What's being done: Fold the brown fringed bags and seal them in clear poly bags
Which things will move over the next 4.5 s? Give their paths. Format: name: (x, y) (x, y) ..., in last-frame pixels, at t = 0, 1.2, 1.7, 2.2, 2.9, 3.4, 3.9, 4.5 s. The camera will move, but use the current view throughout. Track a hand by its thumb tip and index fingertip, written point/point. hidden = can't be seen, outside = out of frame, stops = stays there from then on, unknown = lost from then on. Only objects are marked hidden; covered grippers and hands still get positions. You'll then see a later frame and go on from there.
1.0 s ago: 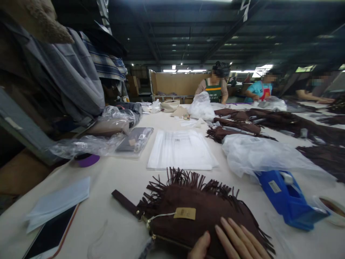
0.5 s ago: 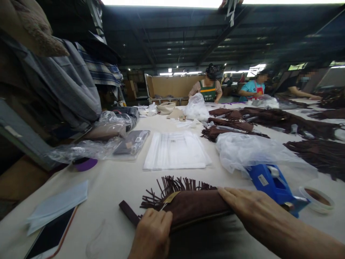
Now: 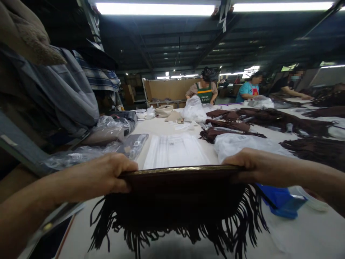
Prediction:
brown fringed bag with bare wrist strap: (181, 201) (170, 212) (170, 212) (170, 212) (170, 212) (170, 212) (170, 212) (170, 215)
left hand: (129, 186)/(128, 190) (185, 230)/(192, 215) (179, 219)/(190, 205) (189, 236)/(193, 217) (154, 210)/(156, 202) (137, 194)/(139, 198) unknown
right hand: (235, 183)/(233, 186) (225, 238)/(209, 224) unknown

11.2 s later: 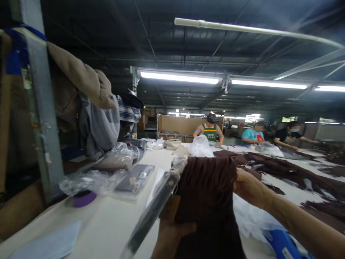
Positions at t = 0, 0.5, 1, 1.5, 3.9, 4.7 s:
brown fringed bag with plastic-wrapped strap: (205, 205) (166, 204) (181, 208) (195, 248) outside outside
right hand: (225, 182)/(215, 173) (236, 191)/(229, 185) (188, 231)/(185, 210) (225, 244)/(210, 235) outside/(209, 251) outside

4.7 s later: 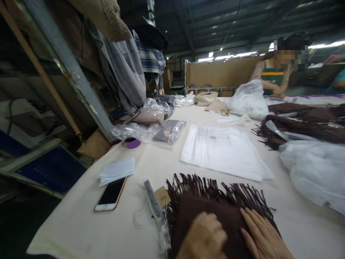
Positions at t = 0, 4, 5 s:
brown fringed bag with plastic-wrapped strap: (216, 227) (220, 234) (227, 240)
left hand: (215, 244)/(223, 234) (195, 241)/(183, 207) (174, 202)/(169, 202)
right hand: (249, 239)/(241, 218) (247, 238)/(240, 213) (299, 224)/(284, 217)

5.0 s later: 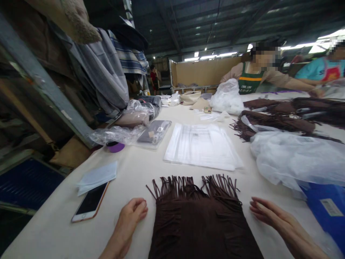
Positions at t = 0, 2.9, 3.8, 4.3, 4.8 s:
brown fringed bag with plastic-wrapped strap: (199, 227) (202, 227) (205, 200) (197, 195) (200, 200)
left hand: (152, 199)/(150, 200) (161, 228)/(157, 230) (142, 227)/(144, 220) (152, 222)/(153, 213) (136, 201)/(142, 201)
right hand: (256, 203)/(250, 199) (245, 223)/(238, 222) (183, 231)/(171, 218) (164, 192)/(166, 193) (161, 223)/(159, 216)

